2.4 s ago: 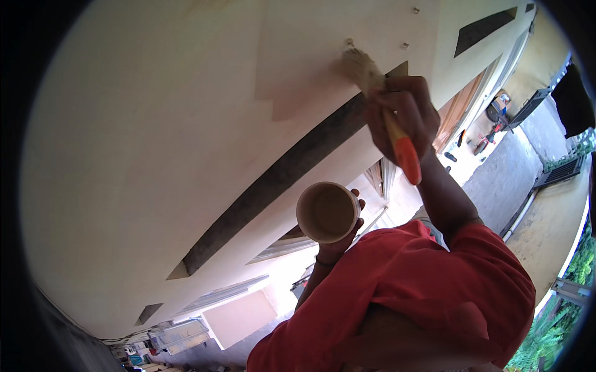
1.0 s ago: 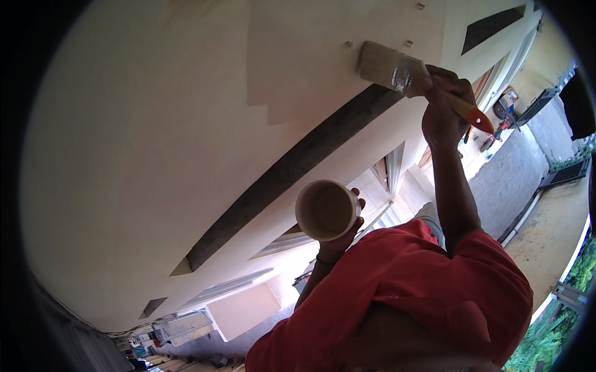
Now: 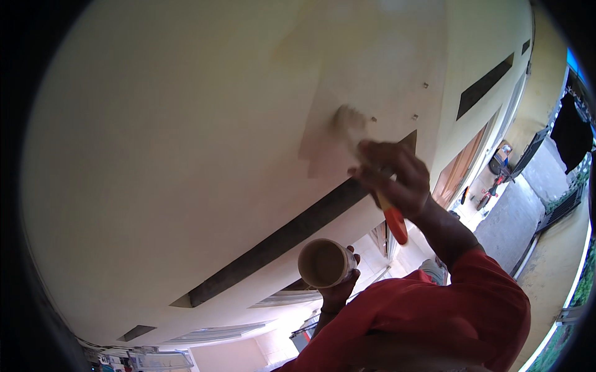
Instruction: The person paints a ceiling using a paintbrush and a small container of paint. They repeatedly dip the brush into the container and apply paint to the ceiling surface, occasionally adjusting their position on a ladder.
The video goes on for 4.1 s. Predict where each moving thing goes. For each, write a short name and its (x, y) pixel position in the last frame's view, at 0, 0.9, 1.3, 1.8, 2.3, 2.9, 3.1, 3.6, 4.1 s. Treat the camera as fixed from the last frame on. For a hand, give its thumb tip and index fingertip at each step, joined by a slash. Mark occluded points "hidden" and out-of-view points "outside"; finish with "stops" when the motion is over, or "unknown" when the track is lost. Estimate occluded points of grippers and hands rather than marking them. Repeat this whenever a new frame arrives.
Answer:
paintbrush with orange-tipped handle: (368, 166) (438, 90) (370, 164) outside (355, 218) (370, 203) (416, 156) (326, 244) (401, 158)
small plastic paint container: (326, 263) (326, 261) (324, 258) (324, 259) (329, 258) (325, 274) (324, 274) (319, 280) (316, 284)
left hand: (312, 264)/(333, 246) (312, 261)/(334, 244) (309, 260)/(330, 244) (309, 263)/(329, 245) (314, 260)/(335, 243) (314, 273)/(332, 252) (318, 275)/(333, 253) (329, 283)/(331, 260) (313, 277)/(328, 256)
right hand: (361, 164)/(370, 158) (430, 92)/(431, 85) (357, 163)/(359, 152) outside (354, 221)/(350, 217) (367, 207)/(366, 200) (410, 157)/(413, 150) (324, 247)/(322, 245) (401, 161)/(401, 154)

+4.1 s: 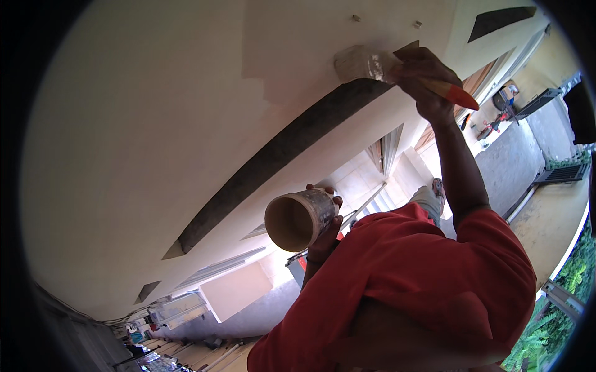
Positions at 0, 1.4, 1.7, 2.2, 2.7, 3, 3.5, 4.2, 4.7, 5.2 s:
paintbrush with orange-tipped handle: (399, 73) (396, 91) (392, 95) (481, 73) (436, 53) (494, 57) (452, 19) (414, 22) (413, 93) (408, 58)
small plastic paint container: (298, 219) (301, 222) (301, 215) (302, 214) (303, 212) stops
left hand: (294, 212)/(310, 185) (300, 216)/(313, 190) (300, 205)/(316, 181) (302, 202)/(317, 181) (303, 203)/(318, 180) stops
right hand: (398, 76)/(399, 67) (385, 96)/(388, 88) (385, 104)/(391, 99) (466, 63)/(469, 59) (427, 61)/(427, 53) (453, 21)/(456, 16) (442, 23)/(443, 15) (399, 29)/(398, 22) (405, 95)/(406, 89) (404, 66)/(404, 58)

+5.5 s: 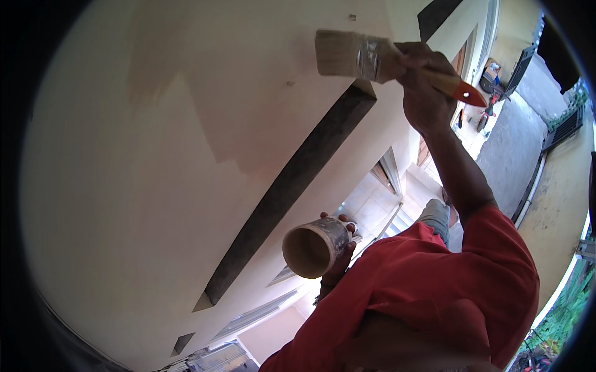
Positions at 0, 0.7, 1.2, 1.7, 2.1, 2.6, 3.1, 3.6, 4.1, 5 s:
paintbrush with orange-tipped handle: (393, 63) (433, 59) (370, 89) (362, 104) (408, 157) (417, 185) (431, 170) (425, 61) (408, 104) (373, 214)
small plastic paint container: (315, 247) (315, 246) (316, 247) (313, 246) (312, 244) (312, 244) (317, 241) (318, 241) (317, 241) (355, 245)
left hand: (311, 240)/(323, 215) (311, 238)/(325, 214) (313, 239)/(325, 215) (312, 236)/(324, 213) (305, 236)/(323, 214) (306, 233)/(325, 212) (311, 228)/(330, 208) (320, 235)/(330, 209) (317, 235)/(328, 210) (324, 254)/(329, 236)
right hand: (388, 78)/(387, 71) (419, 58)/(421, 52) (365, 98)/(366, 94) (356, 115)/(358, 111) (400, 155)/(405, 148) (412, 177)/(419, 180) (445, 182)/(439, 178) (429, 71)/(419, 85) (413, 111)/(417, 123) (378, 232)/(377, 237)

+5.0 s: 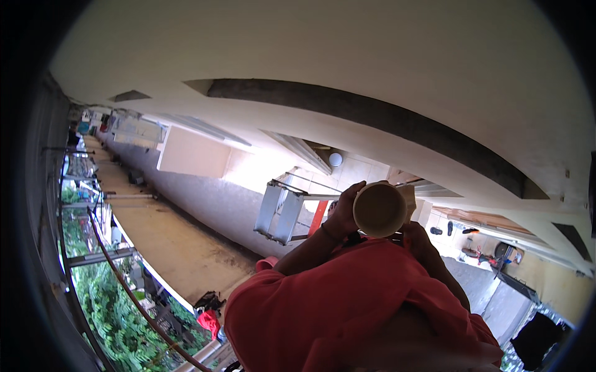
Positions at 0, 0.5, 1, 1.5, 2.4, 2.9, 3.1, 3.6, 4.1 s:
paintbrush with orange-tipped handle: (409, 209) (358, 188) (345, 190) (353, 192) (384, 200) (386, 204) (388, 204) (386, 202) (401, 209)
small plastic paint container: (380, 209) (346, 219) (347, 222) (363, 218) (394, 230) (397, 235) (397, 234) (396, 232) (404, 238)
left hand: (365, 190)/(384, 184) (327, 207)/(340, 198) (326, 212)/(328, 206) (300, 206)/(310, 209) (310, 207)/(290, 203) (308, 207)/(289, 205) (307, 207)/(288, 205) (308, 207)/(289, 205) (310, 210)/(284, 202)
right hand: (396, 222)/(388, 221) (359, 202)/(347, 203) (345, 202)/(330, 203) (363, 200)/(345, 203) (392, 208)/(376, 212) (398, 208)/(382, 211) (399, 207)/(383, 210) (398, 205)/(381, 209) (403, 218)/(389, 218)

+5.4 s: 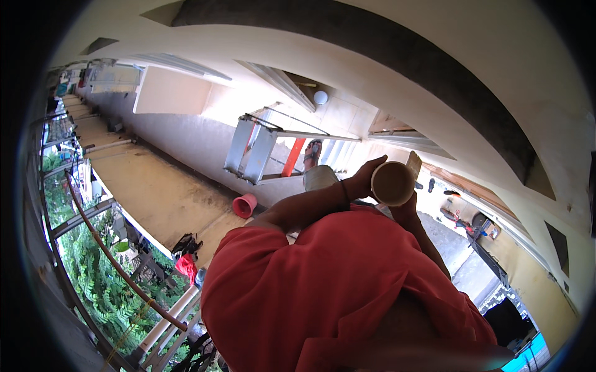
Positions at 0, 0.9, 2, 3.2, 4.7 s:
paintbrush with orange-tipped handle: (413, 172) (404, 176) (417, 171) (526, 224) (482, 174)
small plastic paint container: (392, 184) (363, 169) (355, 142) (374, 123) (402, 137)
left hand: (386, 157)/(394, 170) (355, 149)/(376, 151) (330, 126)/(372, 124) (340, 111)/(381, 106) (342, 101)/(386, 96)
right hand: (389, 188)/(390, 177) (400, 190)/(402, 188) (419, 174)/(422, 162) (527, 254)/(543, 235) (461, 168)/(478, 152)

